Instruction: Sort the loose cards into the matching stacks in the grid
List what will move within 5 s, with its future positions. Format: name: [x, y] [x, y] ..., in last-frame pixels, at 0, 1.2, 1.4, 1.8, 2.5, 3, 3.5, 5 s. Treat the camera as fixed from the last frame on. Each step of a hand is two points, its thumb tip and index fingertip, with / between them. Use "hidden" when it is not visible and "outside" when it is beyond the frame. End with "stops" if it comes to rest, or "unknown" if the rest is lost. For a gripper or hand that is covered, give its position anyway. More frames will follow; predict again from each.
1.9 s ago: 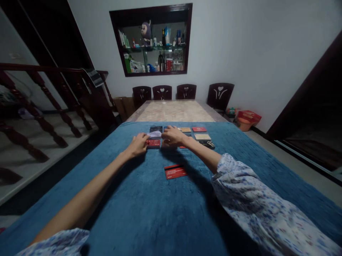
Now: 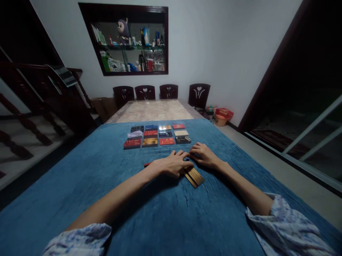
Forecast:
gold card: [193, 176] [181, 159] [180, 158] [180, 150] [180, 151] [180, 150] [179, 147] [150, 140]
left hand: [181, 172]/[191, 170] [174, 164]/[174, 163] [173, 159]/[176, 161] [169, 153]/[175, 156] [170, 155]/[175, 150] [169, 153]/[175, 148] [169, 155]/[173, 144] [143, 146]/[148, 138]
right hand: [190, 155]/[189, 157] [186, 163]/[184, 159] [187, 159]/[185, 159] [189, 152]/[184, 150] [189, 155]/[183, 148] [188, 154]/[183, 145] [186, 150]/[181, 141] [156, 143]/[154, 139]

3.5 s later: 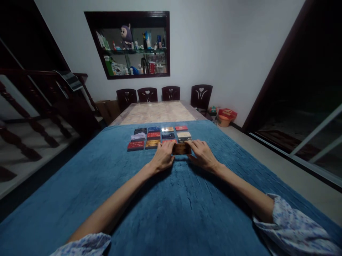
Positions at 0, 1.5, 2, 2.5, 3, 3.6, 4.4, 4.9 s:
gold card: [182, 149] [153, 142] stops
left hand: [172, 156]/[176, 145] [147, 147]/[151, 139] [147, 148]/[150, 144] [147, 148]/[149, 145] [147, 149]/[149, 145] [148, 150]/[151, 151] [157, 174]/[157, 168] [156, 176]/[157, 171]
right hand: [189, 152]/[184, 142] [159, 145]/[157, 141] [159, 146]/[158, 143] [159, 147]/[158, 144] [159, 146]/[157, 143] [160, 146]/[158, 147] [162, 173]/[160, 167] [163, 177]/[160, 168]

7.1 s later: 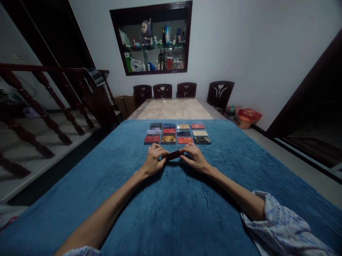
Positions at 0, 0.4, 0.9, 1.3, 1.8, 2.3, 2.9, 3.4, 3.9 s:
red card with magnetic stripe: [173, 155] [171, 152] [172, 153] [173, 154] [172, 154] [172, 155] [167, 149] [158, 142] [153, 140]
left hand: [166, 156]/[170, 156] [164, 156]/[168, 154] [165, 154]/[166, 152] [163, 155]/[167, 146] [162, 157]/[168, 151] [164, 161]/[168, 149] [158, 155]/[164, 143] [149, 147]/[156, 137] [145, 145]/[151, 137]
right hand: [180, 155]/[179, 156] [178, 159]/[176, 156] [180, 153]/[176, 154] [180, 153]/[177, 152] [180, 158]/[174, 151] [179, 161]/[174, 150] [174, 154]/[171, 143] [163, 147]/[162, 138] [158, 145]/[159, 138]

